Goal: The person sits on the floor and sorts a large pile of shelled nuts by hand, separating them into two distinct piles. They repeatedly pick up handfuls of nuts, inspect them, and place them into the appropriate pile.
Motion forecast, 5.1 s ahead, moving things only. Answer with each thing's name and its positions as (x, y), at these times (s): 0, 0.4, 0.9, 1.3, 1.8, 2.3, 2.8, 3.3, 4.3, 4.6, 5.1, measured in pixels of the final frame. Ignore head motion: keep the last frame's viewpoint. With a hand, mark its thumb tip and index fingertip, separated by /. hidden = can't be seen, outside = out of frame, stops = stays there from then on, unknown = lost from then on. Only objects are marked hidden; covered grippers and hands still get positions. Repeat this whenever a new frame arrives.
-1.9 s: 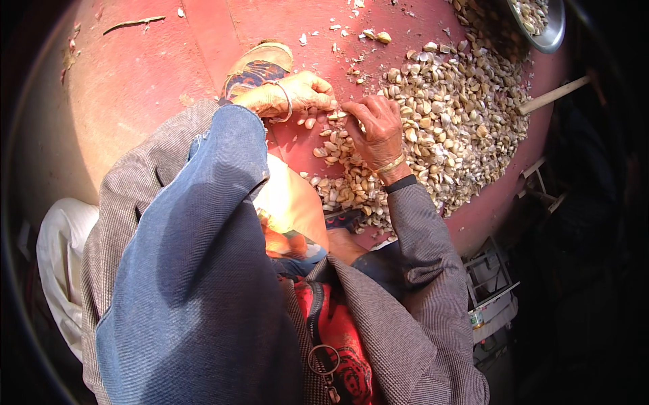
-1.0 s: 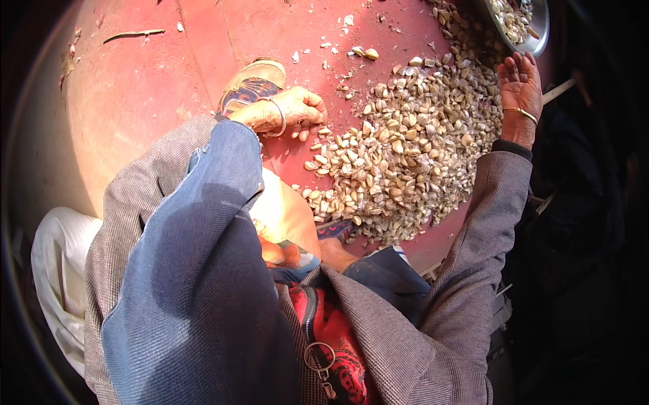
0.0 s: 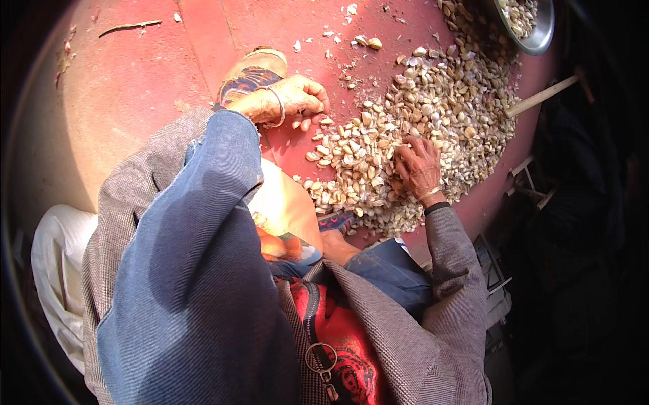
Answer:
cream-white nut: hidden hidden hidden (400, 120) (396, 121) (367, 120) (330, 107) (325, 104) (337, 148) (342, 160) (354, 148)
left hand: (323, 108)/(325, 112) (322, 109)/(324, 113) (321, 109)/(323, 112) (321, 109)/(323, 112) (320, 108)/(322, 112) (325, 108)/(326, 113) (327, 109)/(328, 108) (331, 107)/(323, 107) (326, 129)/(339, 119) (332, 135)/(344, 122) (333, 165)/(334, 151)
right hand: (399, 161)/(400, 152) (416, 167)/(421, 163) (356, 152)/(360, 149) (371, 165)/(373, 162) (396, 122)/(405, 122) (373, 125)/(378, 118) (335, 111)/(337, 100) (326, 111)/(333, 99) (346, 147)/(339, 140) (351, 160)/(346, 151) (355, 155)/(356, 147)

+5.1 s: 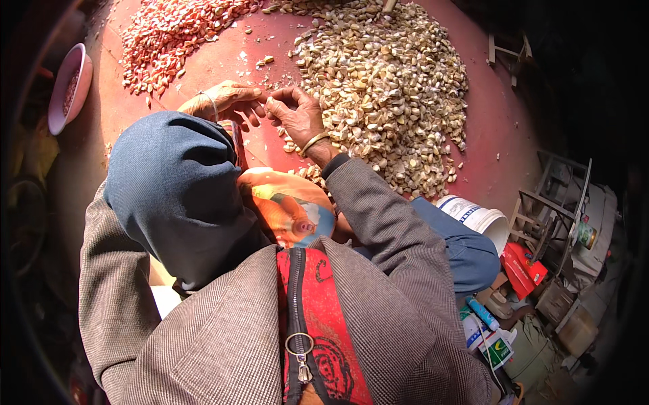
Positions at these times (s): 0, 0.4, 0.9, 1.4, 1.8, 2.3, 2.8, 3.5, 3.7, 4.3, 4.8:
flat beige nut: hidden hidden (373, 52) (363, 58) (334, 75) (314, 99) hidden hidden hidden hidden hidden
left hand: (256, 114)/(265, 115) (264, 109)/(272, 114) (295, 113)/(301, 115) (291, 106)/(297, 110) (292, 98)/(296, 106) (296, 99)/(299, 105) (297, 108)/(299, 113) (296, 104)/(298, 110) stops
right hand: (267, 102)/(270, 101) (269, 107)/(269, 103) (373, 54)/(379, 52) (372, 55)/(364, 56) (342, 72)/(332, 72) (321, 98)/(314, 96) (342, 101)/(340, 101) (363, 104)/(360, 108) (358, 108)/(347, 111) (314, 139)/(318, 130) (318, 125)/(314, 127)

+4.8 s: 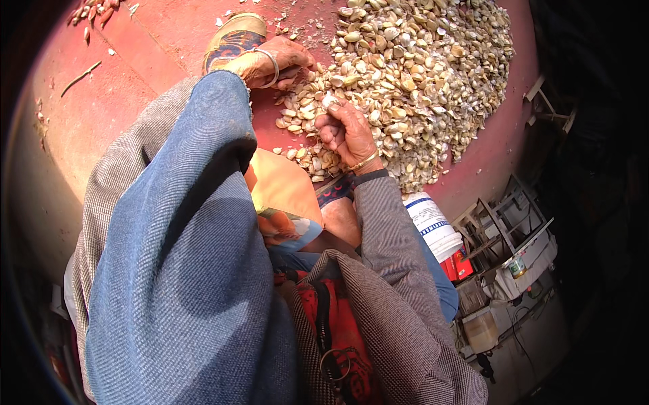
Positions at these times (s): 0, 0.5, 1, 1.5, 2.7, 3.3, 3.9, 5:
white nut: (330, 101) (323, 103) (316, 83) (305, 75) (315, 69) (317, 72) (314, 71) (304, 64)
left hand: (314, 61)/(314, 70) (313, 68)/(313, 72) (313, 84)/(309, 84) (316, 59)/(307, 68) (314, 53)/(308, 62) (314, 73)/(316, 69) (318, 73)/(312, 73) (307, 51)/(305, 57)
right hand: (333, 105)/(325, 101) (333, 105)/(329, 101) (318, 85)/(316, 83) (314, 77)/(311, 74) (314, 78)/(322, 68) (316, 79)/(324, 73) (313, 82)/(313, 79) (307, 71)/(304, 67)

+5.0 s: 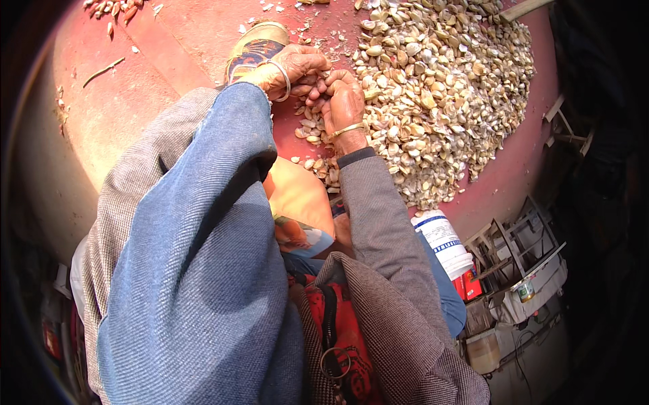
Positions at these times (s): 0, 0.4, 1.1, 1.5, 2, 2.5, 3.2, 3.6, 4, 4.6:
large pinkish-beige nut: hidden hidden hidden hidden hidden hidden hidden hidden (393, 66) (372, 59)
left hand: (329, 63)/(327, 69) (328, 55)/(306, 67) (333, 64)/(325, 70) (330, 59)/(323, 67) (332, 67)/(336, 73) (329, 62)/(336, 71) (329, 61)/(333, 68) (331, 61)/(335, 69) stops
right hand: (328, 83)/(326, 78) (335, 73)/(334, 70) (327, 81)/(329, 77) (342, 73)/(332, 77) (329, 81)/(326, 73) outside (424, 80)/(422, 73) (385, 116)/(382, 105) (395, 82)/(391, 72) (378, 63)/(370, 52)

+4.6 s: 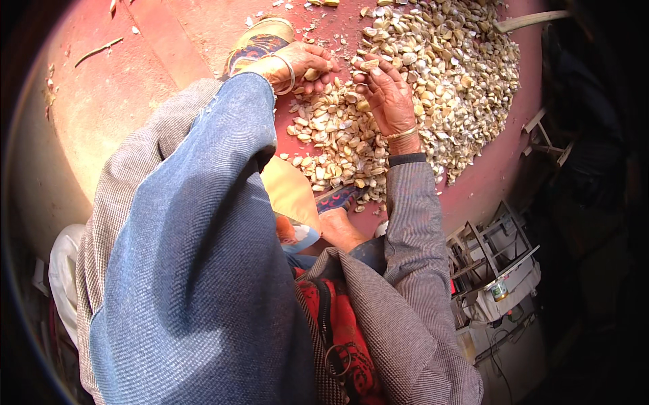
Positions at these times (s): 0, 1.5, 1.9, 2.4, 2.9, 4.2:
large pinkish-beige nut: (369, 65) (336, 24) stops
right hand: (375, 69)/(368, 58) (399, 87)/(396, 72) (357, 133)/(356, 119) (374, 159)/(381, 155) (390, 134)/(388, 122) (358, 104)/(356, 97)

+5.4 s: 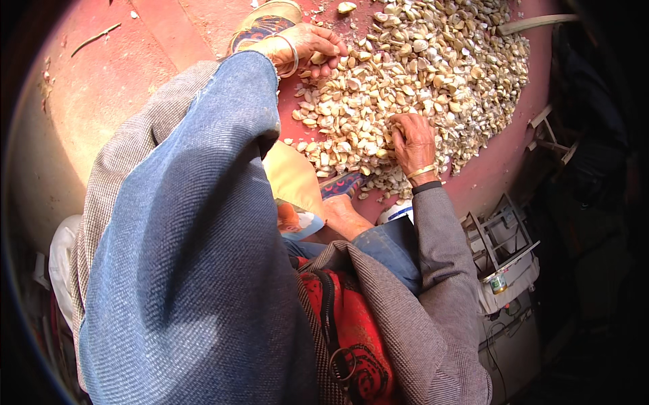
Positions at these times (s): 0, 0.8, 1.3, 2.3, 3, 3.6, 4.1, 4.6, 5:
tan nut: (318, 58) (319, 58) (318, 58) (319, 58) (312, 76) (312, 74) (315, 63) (318, 54) (316, 56)
plump cream nut: hidden hidden (376, 14) (376, 14) (376, 14) (369, 9) (360, 21) (347, 35) (348, 45)
left hand: (338, 51)/(343, 56) (338, 51)/(343, 56) (337, 51)/(343, 54) (337, 52)/(344, 54) (335, 75)/(341, 81) (333, 73)/(339, 78) (336, 56)/(343, 60) (337, 36)/(342, 50) (341, 47)/(344, 51)
right hand: (396, 130)/(395, 120) (370, 116)/(371, 102) (340, 125)/(336, 112) (386, 113)/(390, 108) (354, 85)/(355, 79) (364, 21)/(373, 13) (356, 33)/(359, 23) (343, 52)/(348, 36) (341, 58)/(348, 41)

